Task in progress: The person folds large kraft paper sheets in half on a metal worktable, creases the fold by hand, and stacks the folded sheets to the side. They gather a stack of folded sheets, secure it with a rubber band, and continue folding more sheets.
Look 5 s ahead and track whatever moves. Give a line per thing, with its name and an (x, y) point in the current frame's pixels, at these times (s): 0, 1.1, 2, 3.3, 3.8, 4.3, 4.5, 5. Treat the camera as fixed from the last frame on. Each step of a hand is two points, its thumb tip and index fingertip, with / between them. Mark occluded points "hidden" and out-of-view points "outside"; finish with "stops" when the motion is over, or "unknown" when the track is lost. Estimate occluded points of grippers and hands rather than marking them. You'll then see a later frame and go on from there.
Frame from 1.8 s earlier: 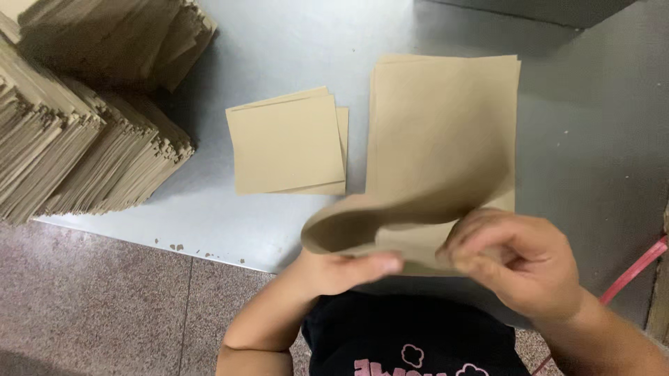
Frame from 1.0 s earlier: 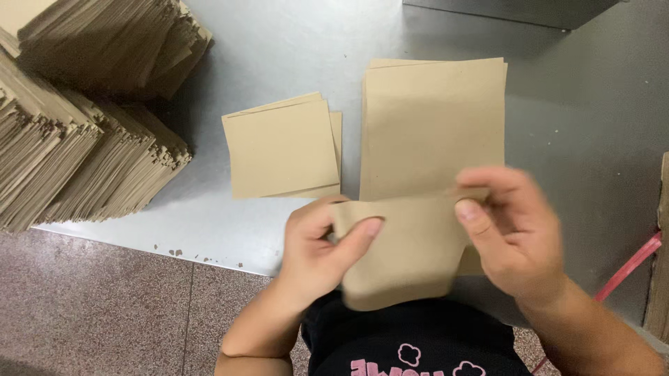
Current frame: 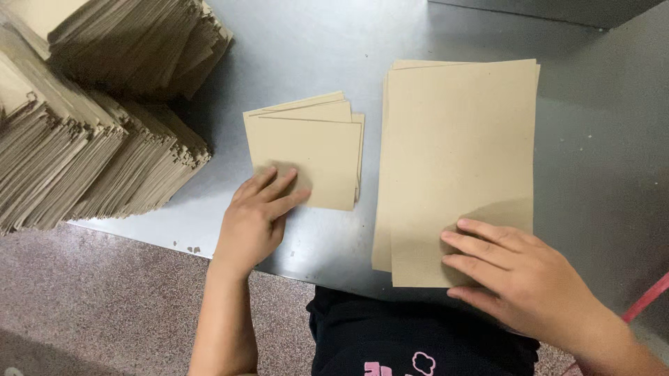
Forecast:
kraft paper sheet: (462, 172) (463, 167) (462, 220) (312, 155) stops
kraft paper sheet: hidden hidden (457, 155) (457, 155) (452, 168) (455, 164) stops
left hand: (281, 211)/(304, 187) (420, 249)/(412, 227) (409, 207)/(410, 201) (302, 221)/(305, 175) (383, 286)/(387, 265) (383, 285)/(382, 259) (387, 264)/(383, 250) (379, 285)/(395, 255)
right hand: (457, 295)/(452, 262) (461, 263)/(454, 246) (505, 203)/(498, 186) (431, 292)/(424, 261) (432, 296)/(420, 260) (435, 303)/(422, 261) (436, 291)/(423, 258) (439, 290)/(425, 258)

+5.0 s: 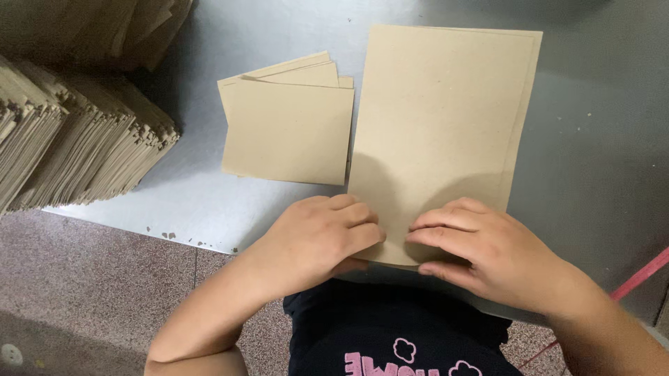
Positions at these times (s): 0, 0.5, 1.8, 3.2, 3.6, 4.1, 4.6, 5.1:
kraft paper sheet: (441, 144) (441, 143) (441, 145) (428, 132) (430, 132) (405, 133) (283, 135) (282, 134)
kraft paper sheet: hidden hidden hidden (423, 228) (423, 228) (423, 228) (437, 166) (435, 218)
left hand: (364, 269)/(380, 240) (361, 261)/(397, 234) (356, 261)/(384, 240) (380, 160)/(373, 135) (385, 193)/(360, 128) (366, 200)/(388, 173) (297, 209)/(304, 183) (377, 213)/(391, 194)
right hand: (425, 273)/(411, 241) (423, 267)/(409, 242) (419, 270)/(406, 241) (481, 162)/(499, 131) (456, 223)/(461, 195) (425, 293)/(421, 268) (430, 292)/(423, 271) (487, 291)/(487, 226)

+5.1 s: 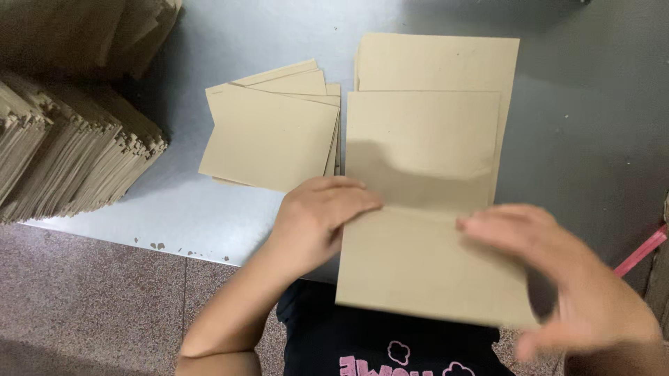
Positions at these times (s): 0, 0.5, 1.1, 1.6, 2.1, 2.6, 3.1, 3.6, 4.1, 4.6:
kraft paper sheet: (423, 219) (419, 159) (421, 152) (413, 155) (395, 139) (280, 140) (281, 137) (356, 206) (376, 207) (374, 215)
left hand: (368, 216)/(381, 197) (367, 199)/(361, 151) (382, 208)/(362, 162) (375, 220)/(395, 189) (329, 194)/(356, 168) (262, 187)/(270, 173) (244, 177)/(254, 168) (266, 225)/(270, 221) (303, 210)/(308, 195) (361, 240)/(372, 215)
right hand: (477, 290)/(475, 226) (462, 201)/(519, 138) (414, 228)/(414, 209) (459, 262)/(465, 235) (422, 272)/(422, 234) (418, 258)/(422, 218) (421, 283)/(417, 256) (442, 265)/(454, 196) (469, 243)/(447, 215) (419, 254)/(422, 215)

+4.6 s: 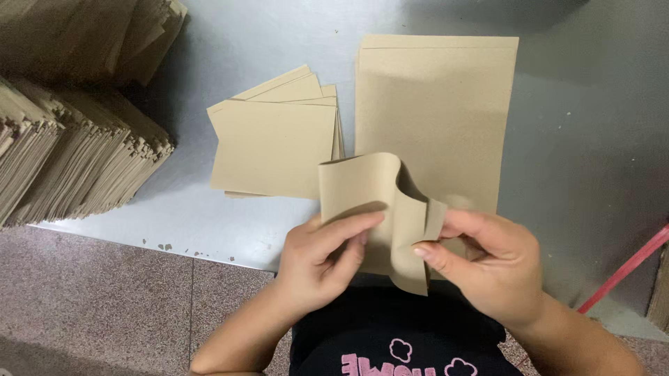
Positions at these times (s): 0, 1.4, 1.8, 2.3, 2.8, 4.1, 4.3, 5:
kraft paper sheet: (376, 214) (269, 134) stops
left hand: (364, 240)/(375, 215) (267, 198)/(276, 192) (381, 300)/(378, 273) (379, 286)/(382, 268) (381, 279)/(381, 264) (384, 180)/(381, 159) (382, 173)/(377, 162) (384, 206)/(359, 147)
right hand: (423, 253)/(425, 214) (425, 287)/(421, 250) (430, 293)/(421, 248) (432, 288)/(417, 246) (430, 289)/(415, 241) (492, 199)/(531, 139) (492, 198)/(533, 143) (448, 254)/(447, 225)

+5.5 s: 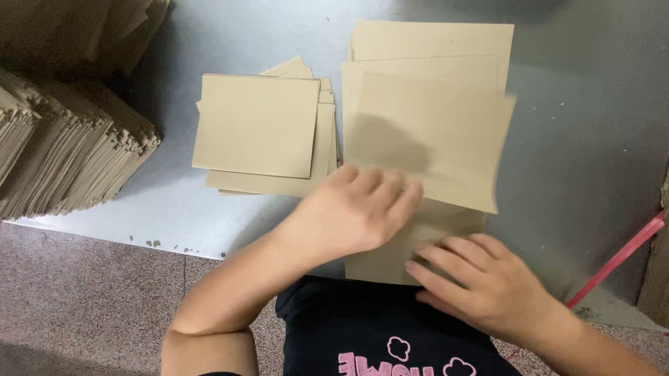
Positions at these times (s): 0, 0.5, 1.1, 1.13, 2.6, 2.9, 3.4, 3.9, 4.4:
kraft paper sheet: (431, 142) (266, 133) stops
kraft paper sheet: (423, 225) (423, 225) (417, 169) (417, 169) (417, 166) (417, 164) (416, 163) (416, 165) (413, 172)
left hand: (380, 207)/(404, 178) (273, 196)/(275, 178) (382, 293)/(387, 273) (383, 296)/(387, 273) (392, 295)/(397, 278) (384, 297)/(385, 275) (379, 295)/(381, 279) (393, 300)/(386, 280) (363, 265)/(382, 186)
right hand: (428, 289)/(420, 263) (428, 298)/(413, 265) (436, 304)/(420, 261) (436, 305)/(420, 261) (438, 299)/(441, 281) (438, 303)/(434, 273) (442, 290)/(433, 267) (439, 299)/(451, 285) (445, 268)/(457, 259)

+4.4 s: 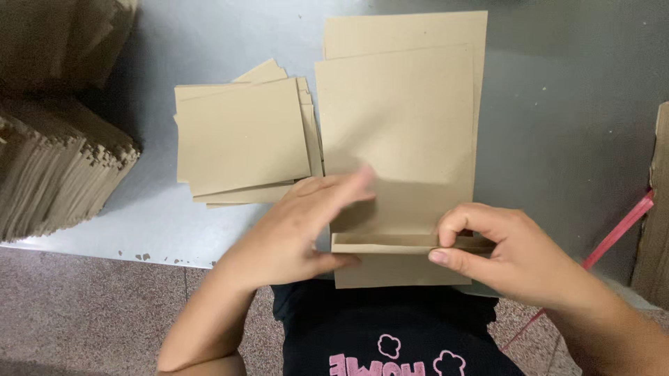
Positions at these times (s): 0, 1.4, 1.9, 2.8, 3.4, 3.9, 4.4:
kraft paper sheet: (399, 167) (399, 120) (351, 119) (243, 141) stops
kraft paper sheet: hidden (390, 216) (390, 216) (405, 134) (405, 131) (404, 132) (402, 139)
left hand: (355, 264)/(367, 185) (359, 181)/(335, 115) (318, 183)/(327, 162) (353, 267)/(361, 250) (360, 272)/(370, 257) (366, 256)/(365, 245) (339, 231)/(358, 210)
right hand: (439, 261)/(450, 250) (413, 214)/(416, 180) (407, 269)/(406, 210) (405, 255)/(402, 237) (406, 269)/(402, 244) (410, 259)/(399, 238) (421, 253)/(409, 237)

